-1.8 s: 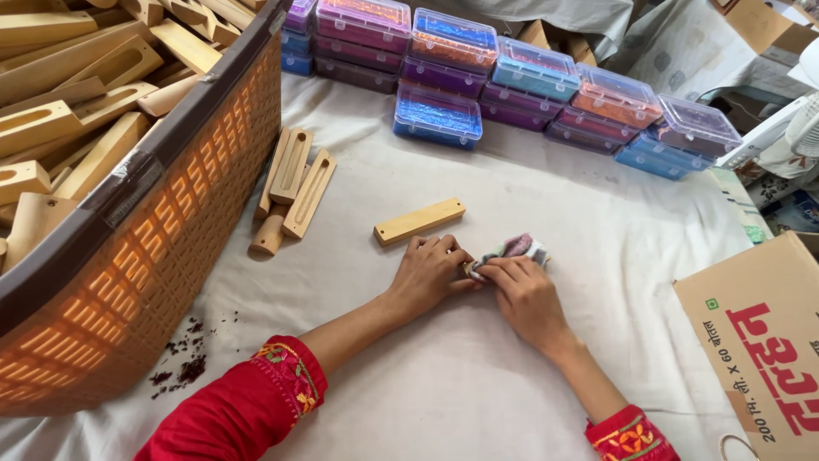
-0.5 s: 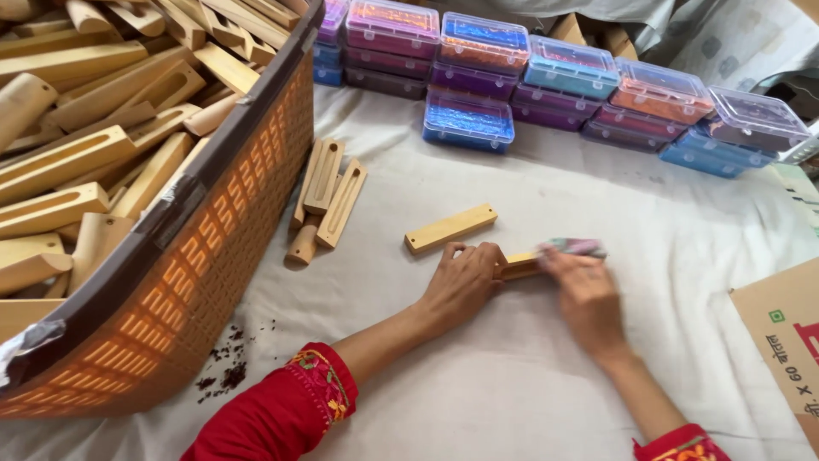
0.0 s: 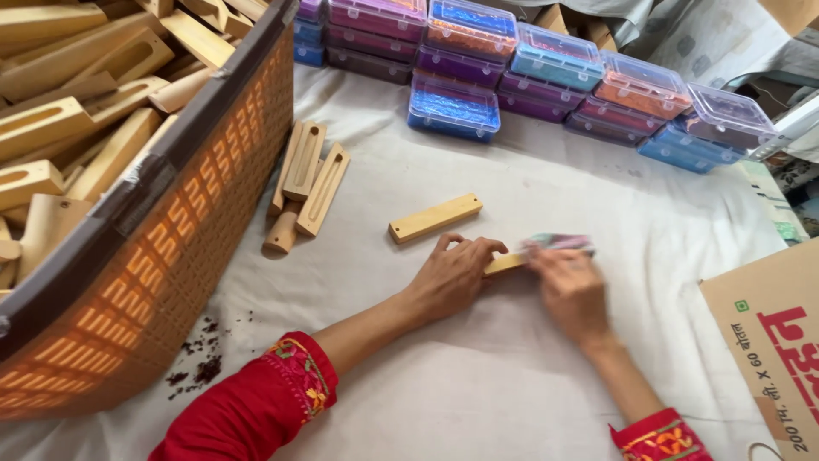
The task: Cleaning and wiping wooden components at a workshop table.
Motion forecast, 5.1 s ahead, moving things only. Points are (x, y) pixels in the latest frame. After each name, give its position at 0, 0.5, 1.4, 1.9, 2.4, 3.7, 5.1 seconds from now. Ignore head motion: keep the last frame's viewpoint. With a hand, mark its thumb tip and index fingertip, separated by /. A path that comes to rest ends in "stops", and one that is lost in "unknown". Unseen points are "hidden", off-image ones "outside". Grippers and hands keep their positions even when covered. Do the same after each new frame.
floral wiping cloth: (558, 245) (569, 241) (536, 251) (540, 254) (529, 252) (555, 240) (560, 242)
slotted wooden block: (514, 261) (524, 260) (504, 265) (506, 261) (531, 263) (514, 257) (517, 264)
left hand: (494, 275)/(502, 251) (500, 278)/(490, 249) (500, 284)/(495, 247) (494, 275)/(481, 256) (491, 273)/(482, 254) (484, 268)/(494, 251) (492, 286)/(498, 240)
right hand: (548, 272)/(535, 257) (570, 263)/(561, 247) (527, 284)/(517, 270) (525, 283)/(512, 266) (523, 283)/(511, 268) (546, 265)/(532, 247) (560, 267)/(548, 254)

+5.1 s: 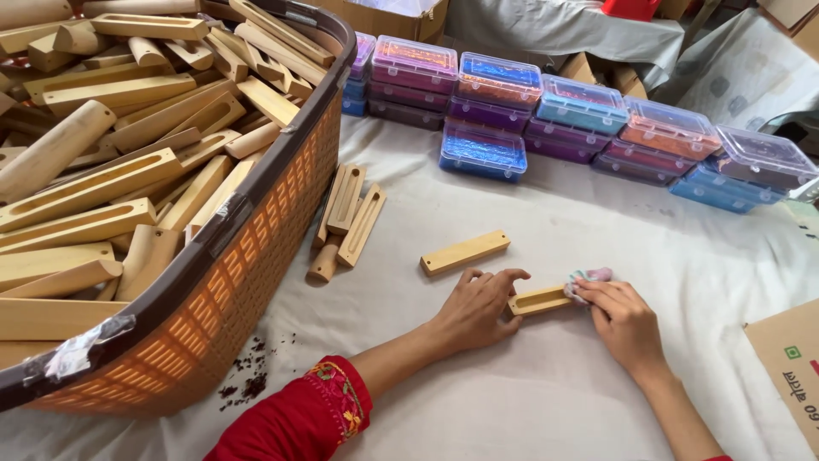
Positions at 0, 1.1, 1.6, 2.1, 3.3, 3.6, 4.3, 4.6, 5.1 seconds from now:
floral wiping cloth: (587, 279) (587, 273) (573, 279) (557, 277) (588, 272) (583, 273) (570, 273) (577, 268) (596, 266)
left hand: (520, 320)/(525, 275) (516, 314)/(523, 282) (515, 315)/(522, 285) (514, 317)/(520, 282) (524, 311)/(507, 291) (525, 313)/(509, 289) (520, 304)/(515, 280) stops
right hand: (589, 304)/(576, 291) (580, 305)/(569, 294) (570, 313)/(558, 297) (560, 312)/(543, 292) (582, 306)/(570, 293) (575, 311)/(564, 296) (579, 303)/(561, 278) (572, 304)/(558, 289) (586, 302)/(574, 286)

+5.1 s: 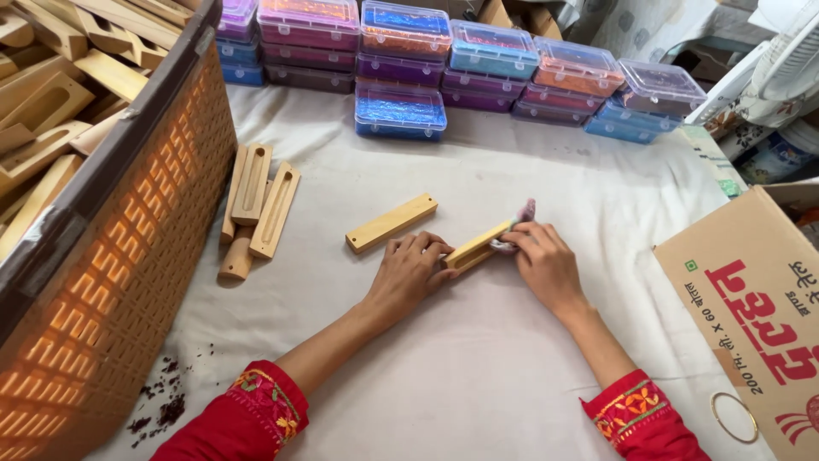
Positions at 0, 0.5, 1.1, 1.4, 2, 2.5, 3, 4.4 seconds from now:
floral wiping cloth: (520, 219) (502, 225) (513, 224) (492, 239) (509, 226) (524, 228) (525, 230) (487, 237)
slotted wooden block: (480, 247) (470, 250) (473, 249) (461, 256) (471, 254) (480, 256) (483, 256) (461, 265)
left hand: (456, 273)/(448, 249) (455, 279)/(444, 256) (454, 276)/(443, 253) (452, 277)/(445, 250) (451, 273)/(448, 249) (456, 271)/(457, 235) (457, 268)/(447, 257) (458, 283)/(458, 235)
right hand: (514, 256)/(501, 242) (512, 258)/(490, 237) (510, 253)/(502, 234) (490, 270)/(468, 250) (508, 258)/(492, 240) (522, 251)/(513, 239) (520, 254)/(510, 239) (489, 269)/(477, 260)

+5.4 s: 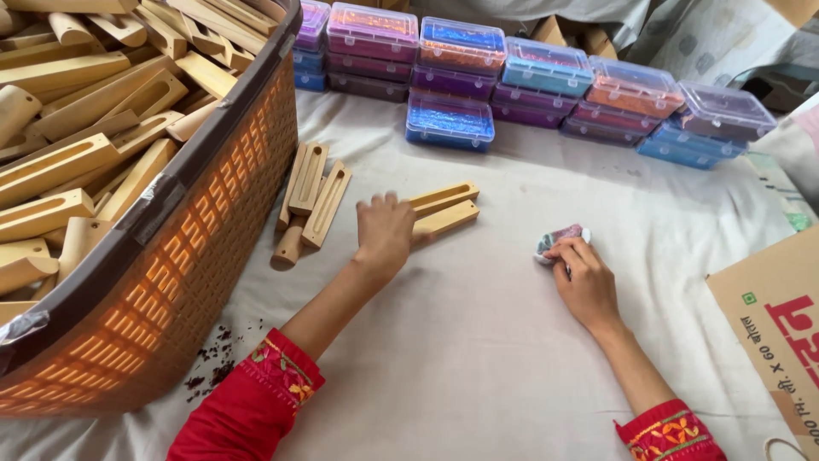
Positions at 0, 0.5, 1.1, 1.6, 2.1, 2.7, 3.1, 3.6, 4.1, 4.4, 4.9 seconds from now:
floral wiping cloth: (563, 239) (525, 260) (511, 251) (507, 248) (509, 249) (510, 248) (539, 238) (522, 252) (531, 244) (549, 234) (553, 234)
slotted wooden block: (438, 223) (499, 270) (513, 260) (515, 258) (515, 257) (515, 260) (510, 259) (524, 259) (510, 260) stops
left hand: (427, 234)/(403, 219) (487, 286)/(476, 260) (479, 287)/(484, 244) (480, 283)/(482, 243) (481, 282)/(481, 244) (482, 285)/(483, 245) (492, 285)/(473, 262) stops
right hand: (559, 261)/(550, 255) (524, 281)/(508, 263) (517, 283)/(498, 265) (511, 282)/(491, 263) (506, 281)/(488, 264) (513, 281)/(496, 263) (525, 271)/(514, 249) (509, 287)/(492, 263) (523, 281)/(505, 261) (544, 267)/(525, 248) (550, 266)/(534, 250)

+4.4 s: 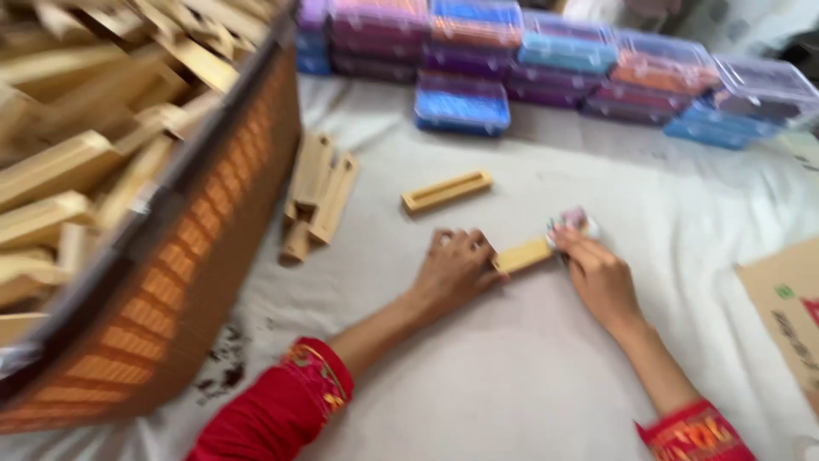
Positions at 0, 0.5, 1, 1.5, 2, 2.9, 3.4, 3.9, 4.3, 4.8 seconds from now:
floral wiping cloth: (572, 225) (576, 225) (562, 237) (549, 242) (552, 245) (587, 234) (587, 236) (573, 233) (580, 241) (564, 236)
left hand: (506, 281)/(488, 263) (508, 275)/(491, 258) (491, 262)/(499, 245) (504, 275)/(506, 243) (505, 274)/(508, 237) (502, 267)/(495, 255) (504, 269)/(495, 256) (509, 281)/(504, 252) (507, 279)/(490, 255) (507, 278)/(491, 257)
right hand: (565, 260)/(546, 239) (571, 259)/(555, 242) (552, 268)/(535, 248) (539, 275)/(522, 256) (543, 270)/(524, 251) (572, 258)/(565, 245) (559, 261)/(555, 249) (554, 264)/(548, 251) (556, 272)/(548, 254) (556, 269)/(549, 247)

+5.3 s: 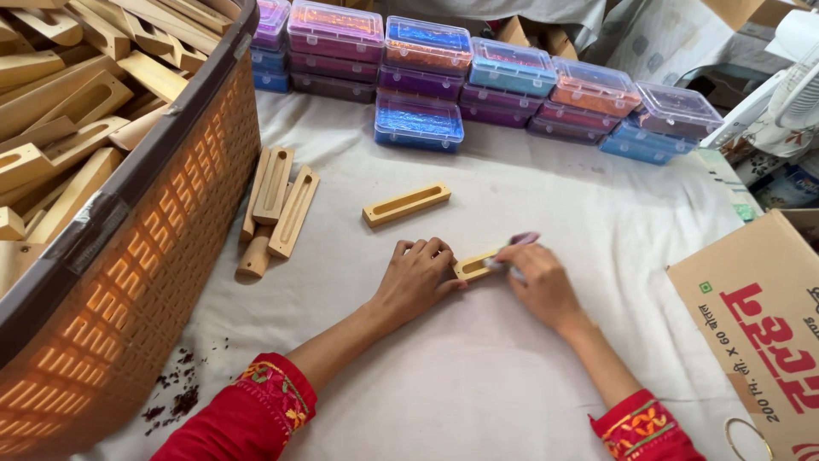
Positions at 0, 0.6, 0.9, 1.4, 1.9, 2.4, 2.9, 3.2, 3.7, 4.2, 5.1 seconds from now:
floral wiping cloth: (517, 246) (535, 233) (509, 242) (511, 241) (502, 246) (496, 248) (507, 245) (513, 242) (516, 246) (500, 247) (524, 242)
right hand: (511, 272)/(501, 256) (516, 269)/(502, 248) (500, 278)/(486, 261) (499, 279)/(486, 263) (495, 282)/(481, 266) (499, 279)/(474, 259) (502, 275)/(487, 262) (508, 276)/(495, 259) (511, 271)/(501, 257) (507, 269)/(498, 249) (512, 266)/(507, 253)

